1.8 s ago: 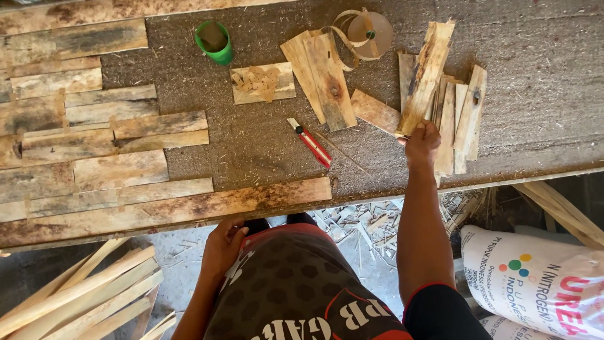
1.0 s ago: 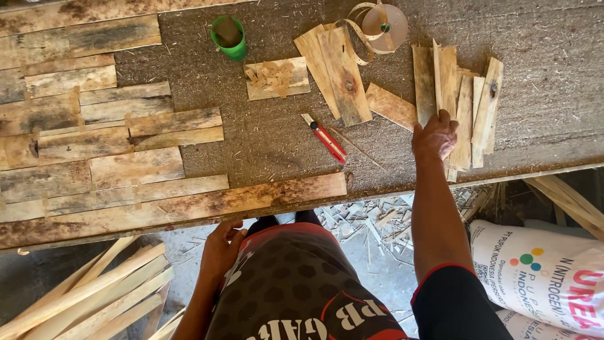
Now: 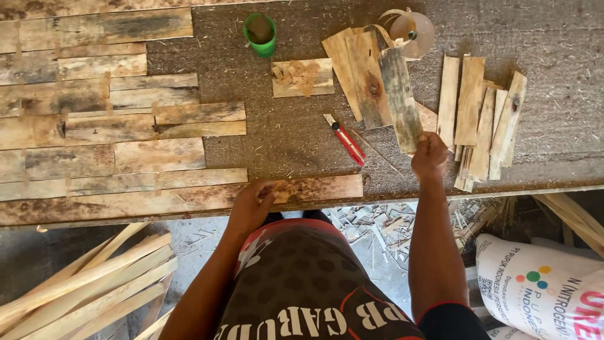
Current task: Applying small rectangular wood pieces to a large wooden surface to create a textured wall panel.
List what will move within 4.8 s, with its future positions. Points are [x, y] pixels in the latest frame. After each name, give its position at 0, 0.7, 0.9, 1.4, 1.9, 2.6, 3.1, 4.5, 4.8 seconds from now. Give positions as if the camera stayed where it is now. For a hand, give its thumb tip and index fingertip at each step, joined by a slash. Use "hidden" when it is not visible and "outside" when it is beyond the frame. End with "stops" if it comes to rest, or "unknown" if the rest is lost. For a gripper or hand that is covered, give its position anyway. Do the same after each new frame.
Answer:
dark gray-green stained wood strip: [400, 100] [401, 112] [325, 132] [271, 173] [263, 183] [253, 182] [251, 183] [247, 171] [213, 163]
left hand: [276, 193]/[272, 183] [270, 195]/[268, 189] [289, 165]/[286, 150] [286, 168]/[289, 164] [278, 169]/[281, 165] [271, 171]/[268, 163] [278, 177]/[277, 172] [254, 171]/[250, 175] [218, 163]/[215, 165]
right hand: [423, 136]/[416, 138] [428, 152]/[420, 150] [361, 164]/[355, 167] [294, 133]/[291, 113] [279, 133]/[273, 130] [299, 166]/[301, 163] [287, 175]/[288, 169] [339, 228]/[340, 228] [312, 204]/[317, 193]

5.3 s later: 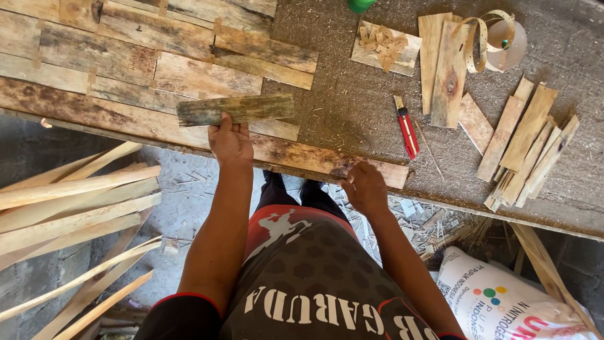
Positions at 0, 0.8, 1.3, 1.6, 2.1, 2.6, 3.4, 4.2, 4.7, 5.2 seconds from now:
dark gray-green stained wood strip: [236, 110] [240, 118] [241, 122] [242, 120] [246, 117] [253, 123] [271, 128] [291, 148] [310, 129] [303, 122]
left hand: [224, 114]/[223, 117] [229, 120]/[228, 124] [233, 123]/[229, 126] [234, 123]/[231, 131] [237, 119]/[234, 122] [246, 123]/[242, 127] [261, 129]/[257, 126] [284, 146]/[283, 144] [292, 160]/[294, 152] [297, 181]/[300, 161]
right hand: [343, 184]/[349, 180] [349, 181]/[353, 157] [351, 177]/[351, 159] [349, 175]/[352, 155] [352, 174]/[353, 156] [349, 174]/[352, 153] [343, 175]/[346, 156] [309, 178]/[318, 146] [329, 160]/[336, 135] [330, 145]/[331, 117]

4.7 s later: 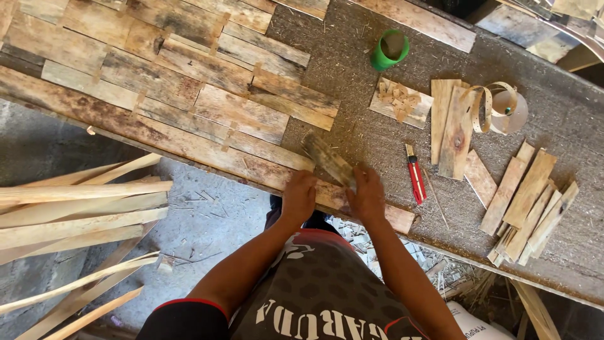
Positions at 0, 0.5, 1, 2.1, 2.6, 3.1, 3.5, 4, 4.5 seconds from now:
dark gray-green stained wood strip: [331, 161] [326, 153] [318, 147] [317, 150] [317, 149] [318, 149] [319, 150] [323, 150] [328, 149]
left hand: [313, 187]/[315, 180] [315, 207]/[320, 189] [308, 197]/[314, 184] [311, 196]/[295, 158] [311, 195]/[296, 158] stops
right hand: [346, 191]/[355, 168] [349, 177]/[353, 152] [341, 169]/[343, 146] [341, 170]/[341, 146] [342, 171]/[341, 146] [342, 170]/[342, 147] [342, 171]/[341, 147] [351, 172]/[357, 150] [365, 172]/[377, 148]

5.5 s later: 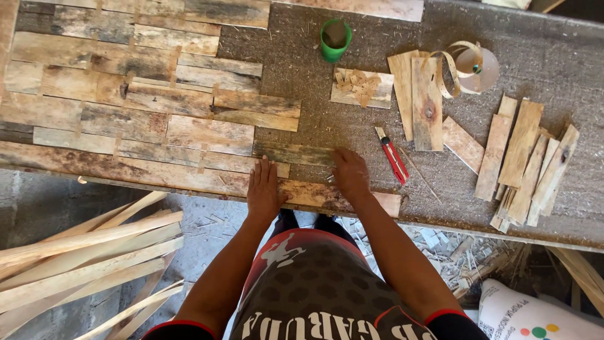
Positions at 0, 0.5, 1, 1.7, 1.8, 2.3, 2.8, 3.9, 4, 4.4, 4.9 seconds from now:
dark gray-green stained wood strip: [294, 154] [291, 154] [319, 137] [314, 161] [314, 162] [315, 157] [290, 146] [287, 144] [288, 144] [295, 148] [295, 148]
left hand: [292, 196]/[272, 161] [293, 198]/[269, 164] [292, 197]/[268, 165] [286, 200]/[266, 165] [285, 199]/[265, 165] [280, 196]/[263, 165] [277, 187]/[267, 162] [280, 180]/[265, 154] stops
right hand: [331, 169]/[331, 151] [324, 160]/[310, 144] [339, 159]/[333, 157] [334, 176]/[336, 166] [335, 181]/[340, 160] [338, 178]/[343, 158] [318, 162]/[319, 144] [311, 161]/[309, 138] [312, 161]/[309, 138] [328, 148]/[326, 134] [342, 152]/[343, 150]

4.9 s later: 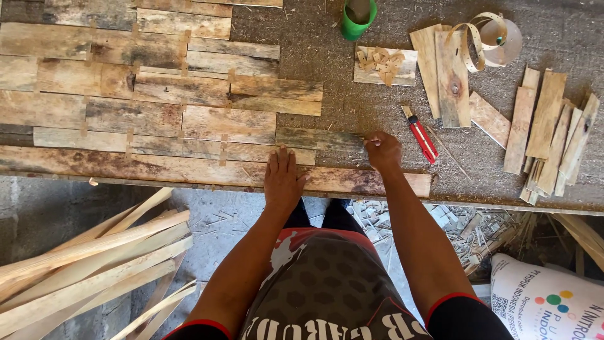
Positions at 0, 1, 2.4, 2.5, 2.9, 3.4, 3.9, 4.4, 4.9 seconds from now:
golden tan wood strip: [545, 114] [545, 114] [545, 114] [545, 114] [543, 105] [551, 101] [573, 106] stops
pinkish mottled wood strip: [519, 130] [519, 130] [585, 125] [578, 125] [581, 130] stops
pale yellow wood strip: [530, 78] [530, 78] [530, 78] [530, 78] [530, 78] [530, 78] [536, 102] [532, 99] [398, 125]
left hand: [308, 175]/[291, 151] [308, 180]/[294, 157] [317, 177]/[317, 172] [316, 179]/[317, 172] [313, 181]/[312, 173] [317, 182]/[311, 170] [317, 183]/[311, 171] [318, 181]/[310, 169] [361, 139]/[359, 140]
right hand: [366, 142]/[367, 140] [443, 160]/[448, 156] [543, 163]/[569, 164] [542, 157]/[573, 159] [510, 147]/[535, 139] [541, 141]/[542, 139] [495, 131]/[518, 127] [528, 137]/[524, 135] [430, 133]/[424, 127]

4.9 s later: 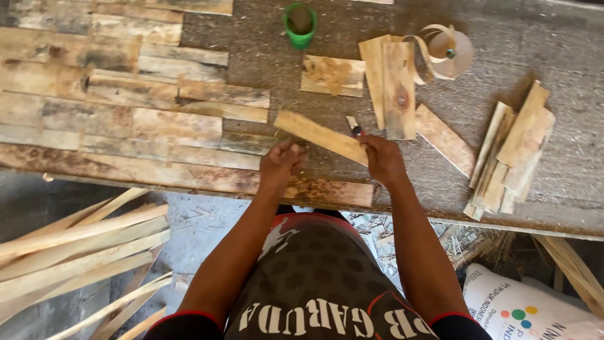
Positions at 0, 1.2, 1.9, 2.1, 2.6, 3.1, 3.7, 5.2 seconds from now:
pale yellow wood strip: [322, 138] [254, 125] [252, 124] [253, 126] [252, 124] [250, 125] [247, 127] [225, 123]
red utility knife: [358, 132] [358, 132] [358, 132] [358, 132] [358, 132] [358, 132] [359, 141] [240, 119]
left hand: [298, 148]/[297, 148] [261, 157]/[252, 142] [263, 154]/[250, 137] [263, 155]/[251, 137] [263, 154]/[251, 137] [263, 155]/[252, 136] [265, 152]/[254, 133] [261, 156]/[249, 130]
right hand: [366, 145]/[361, 138] [320, 130]/[321, 129] [317, 129]/[321, 125] [317, 130]/[322, 127] [316, 131]/[321, 128] [326, 129]/[330, 125] [358, 144]/[369, 146] [256, 125]/[249, 118]

